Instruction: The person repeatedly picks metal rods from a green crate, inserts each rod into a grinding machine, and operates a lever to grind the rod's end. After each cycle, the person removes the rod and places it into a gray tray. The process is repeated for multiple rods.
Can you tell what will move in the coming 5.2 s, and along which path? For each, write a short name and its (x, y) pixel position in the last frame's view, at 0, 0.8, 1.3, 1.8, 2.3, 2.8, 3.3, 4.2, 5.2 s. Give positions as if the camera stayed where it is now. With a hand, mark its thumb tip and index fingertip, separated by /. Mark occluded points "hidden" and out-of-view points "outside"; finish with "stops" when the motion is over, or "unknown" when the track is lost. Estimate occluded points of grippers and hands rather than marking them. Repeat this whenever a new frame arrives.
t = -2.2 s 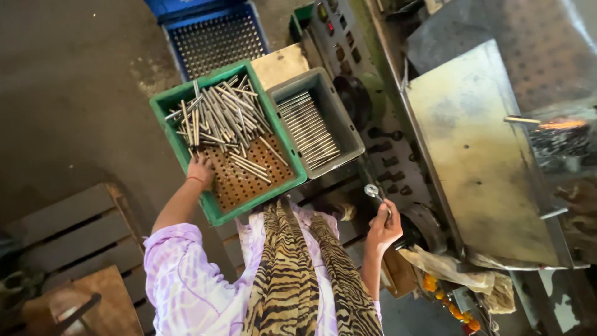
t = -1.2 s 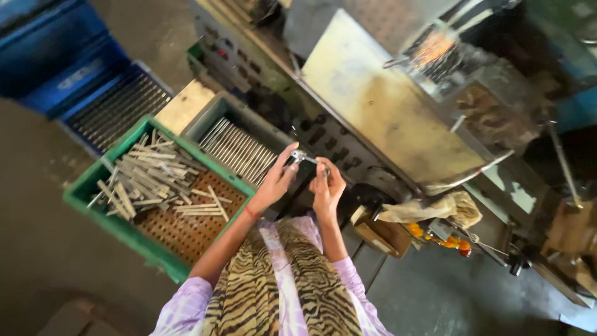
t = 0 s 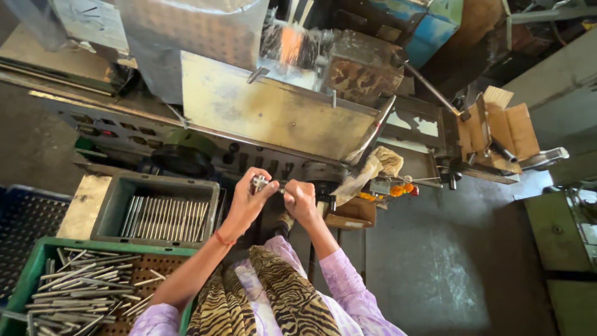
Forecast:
steel rod: (254, 196) (265, 192) (265, 205) (261, 204) (208, 194) (287, 94) (287, 90) (298, 80) (293, 58)
ring-shaped metal clamp with screw: (265, 184) (278, 167) (276, 180) (270, 180) (231, 176) (288, 67) (275, 72) (286, 65) (276, 53)
ring-shaped metal clamp with screw: hidden hidden hidden hidden hidden hidden (239, 84) (253, 86) (238, 94)
long metal lever: (432, 89) (432, 89) (432, 89) (432, 89) (432, 89) (417, 118) (422, 152) (425, 152) (433, 141)
left hand: (275, 185)/(269, 183) (281, 178)/(277, 178) (281, 188)/(275, 187) (276, 187)/(272, 186) (235, 190)/(225, 184) (276, 87)/(271, 91) (264, 78)/(252, 80) (277, 79)/(266, 75) (259, 77)/(245, 76)
right hand: (280, 192)/(288, 192) (284, 192)/(289, 191) (294, 210)/(311, 212) (288, 209)/(297, 214) (290, 192)/(296, 195) (422, 130)/(425, 139) (445, 164)/(444, 173) (453, 173)/(449, 185) (451, 178)/(449, 189)

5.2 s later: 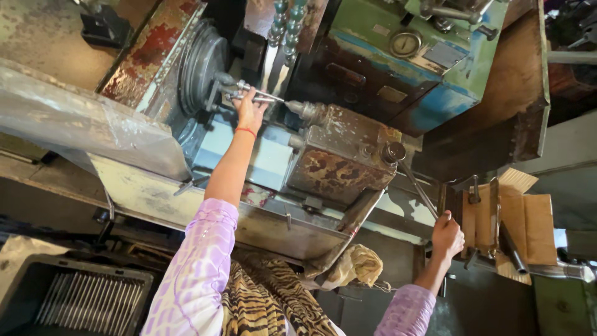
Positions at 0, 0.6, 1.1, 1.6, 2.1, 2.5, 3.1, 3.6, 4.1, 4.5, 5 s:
steel rod: (261, 93) (268, 90) (271, 83) (272, 67) (272, 67) (272, 67) hidden hidden hidden hidden hidden
steel rod: (254, 99) (255, 99) (255, 94) (257, 91) (231, 160) (167, 213) (209, 184) (208, 170) (177, 159) (174, 188) (171, 203)
ring-shaped metal clamp with screw: (242, 86) (248, 83) (250, 75) (251, 58) (251, 58) (251, 58) hidden hidden hidden hidden hidden
ring-shaped metal clamp with screw: (232, 95) (236, 95) (236, 88) (233, 83) (231, 136) (197, 196) (192, 181) (182, 174) (144, 170) (146, 174) (141, 185)
long metal lever: (421, 191) (427, 196) (425, 188) (454, 104) stops
small metal snap gauge: (288, 221) (288, 221) (288, 221) (288, 221) (288, 221) (322, 147) (214, 184) (233, 166) (306, 130) (363, 93) (347, 102)
left hand: (255, 80)/(242, 76) (255, 77)/(242, 76) (255, 70)/(243, 70) (250, 60)/(243, 65) (243, 140)/(238, 153) (209, 191)/(202, 200) (187, 168)/(191, 159) (172, 153)/(174, 148) (136, 156)/(142, 156) (157, 161)/(155, 176) (151, 175)/(150, 188)
right hand: (447, 210)/(444, 220) (448, 212)/(446, 223) (445, 213)/(449, 223) (418, 257)/(419, 264) (378, 259)/(375, 264) (324, 143)/(337, 147) (219, 179)/(226, 181) (238, 166)/(241, 164) (312, 131)/(316, 134) (360, 86)/(367, 87) (479, 309)/(437, 332)

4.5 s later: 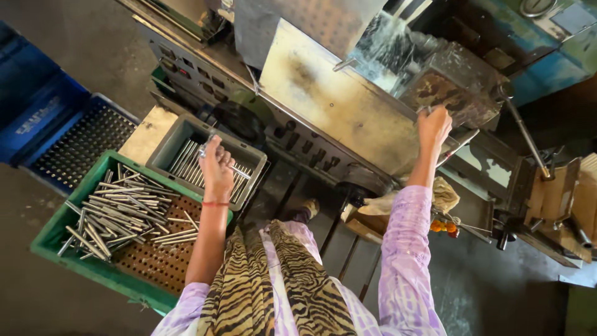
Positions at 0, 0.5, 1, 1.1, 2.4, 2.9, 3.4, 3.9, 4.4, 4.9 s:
steel rod: (227, 165) (222, 178) (206, 186) (207, 185) (204, 183) (231, 168) (239, 174) (240, 178) (234, 184) hidden
ring-shaped metal clamp with screw: (205, 147) (200, 156) (179, 167) (179, 167) (177, 162) (234, 158) (243, 164) (236, 159) (292, 172) (297, 191)
left hand: (217, 138)/(213, 150) (211, 149)/(207, 160) (188, 158)/(187, 169) (189, 158)/(189, 168) (188, 155)/(186, 166) (247, 156)/(237, 163) (254, 157)/(248, 172) (243, 148)/(247, 158) (238, 181)/(240, 171) (181, 225)/(162, 222)
right hand: (422, 103)/(429, 106) outside (398, 321)/(365, 295) (386, 314)/(355, 288) (324, 292)/(312, 274) (261, 170)/(262, 168) (272, 160)/(269, 170) (251, 155)/(250, 150) (309, 184)/(308, 178) (306, 203)/(307, 200)

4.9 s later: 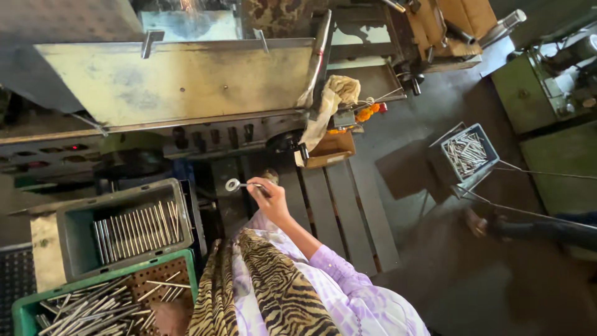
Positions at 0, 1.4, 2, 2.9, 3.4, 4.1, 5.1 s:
steel rod: hidden hidden hidden outside outside outside (90, 8)
steel rod: hidden (230, 183) (215, 190) (224, 184) (235, 175) (200, 80) (169, 60)
ring-shaped metal clamp with screw: hidden hidden hidden outside outside outside (63, 12)
ring-shaped metal clamp with screw: (236, 185) (227, 156) (221, 157) (234, 155) (244, 145) (176, 62) (140, 60)
long metal lever: (392, 5) (392, 5) (392, 5) (392, 5) (392, 5) (367, 67) (358, 73)
left hand: (171, 290)/(153, 303) (228, 161)/(224, 152) (229, 156)/(229, 156) (244, 157)/(241, 150) (254, 145)/(251, 142) (186, 41)/(173, 43) (150, 45)/(133, 50)
right hand: (251, 187)/(250, 184) (248, 156)/(244, 153) (251, 160)/(254, 164) (260, 171)/(268, 172) (275, 157)/(278, 163) (389, 63)/(399, 74) (400, 88)/(401, 100)

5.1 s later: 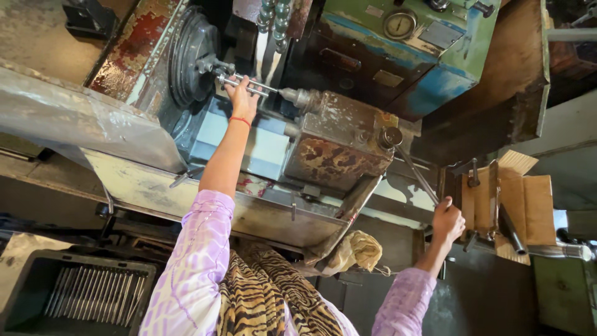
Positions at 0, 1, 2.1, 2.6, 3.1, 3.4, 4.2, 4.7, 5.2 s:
steel rod: (244, 88) (211, 178) (132, 259) (127, 269) (125, 276) (133, 244) (113, 279) (93, 308) (70, 318)
steel rod: (257, 84) (272, 64) hidden hidden hidden hidden hidden hidden hidden
ring-shaped metal clamp with screw: (222, 80) (208, 158) (103, 253) (102, 275) (102, 273) (103, 255) (109, 265) (90, 295) (54, 313)
ring-shaped metal clamp with screw: (234, 75) (249, 56) hidden hidden hidden hidden hidden hidden hidden
long metal lever: (419, 177) (419, 160) stops
small metal snap gauge: (293, 207) (293, 207) (165, 243) (150, 263) (172, 255) (189, 249) (285, 160) stops
left hand: (248, 67)/(233, 64) (244, 145)/(236, 158) (182, 182)/(183, 176) (184, 175)/(184, 182) (209, 178)/(208, 175) (175, 158)/(169, 168) (208, 176)/(205, 194) (196, 196)/(190, 215) (188, 192)/(194, 203)
right hand: (448, 195)/(444, 206) (378, 248)/(375, 254) (231, 186)/(235, 186) (228, 191)/(233, 190) (228, 185)/(234, 189) (253, 182)/(254, 180) (245, 177)/(239, 183) (218, 193)/(218, 203) (196, 196)/(197, 190)

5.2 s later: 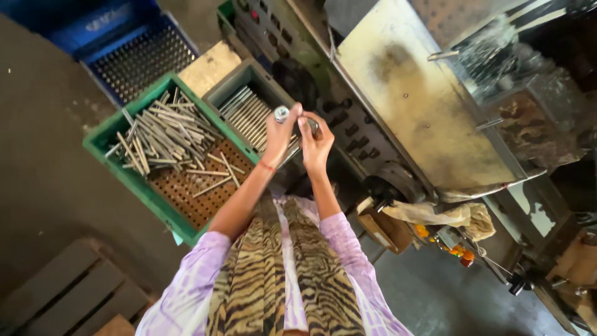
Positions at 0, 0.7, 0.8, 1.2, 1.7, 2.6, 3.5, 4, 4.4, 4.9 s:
steel rod: hidden hidden (204, 174) (243, 158) (317, 151) (321, 163) (354, 176) (350, 183) (338, 171) (340, 157)
ring-shaped metal clamp with screw: (285, 115) (343, 164) (341, 166) (331, 158) (337, 131) (351, 157) (372, 173) (374, 171) (364, 161) (370, 143)
left hand: (297, 110)/(294, 123) (222, 172)/(213, 170) (208, 181)/(200, 170) (247, 160)/(246, 156) (329, 138)/(335, 123) (356, 156)/(353, 156) (379, 185)/(379, 178) (379, 179)/(381, 170) (373, 169)/(372, 162) (376, 148)/(374, 145)
right hand: (303, 117)/(304, 113) (351, 175)/(355, 171) (349, 178)/(353, 173) (340, 169)/(344, 164) (351, 147)/(350, 140) (360, 174)/(360, 176) (377, 193)/(378, 193) (377, 204)/(383, 213) (378, 188)/(380, 203) (387, 169)/(396, 184)

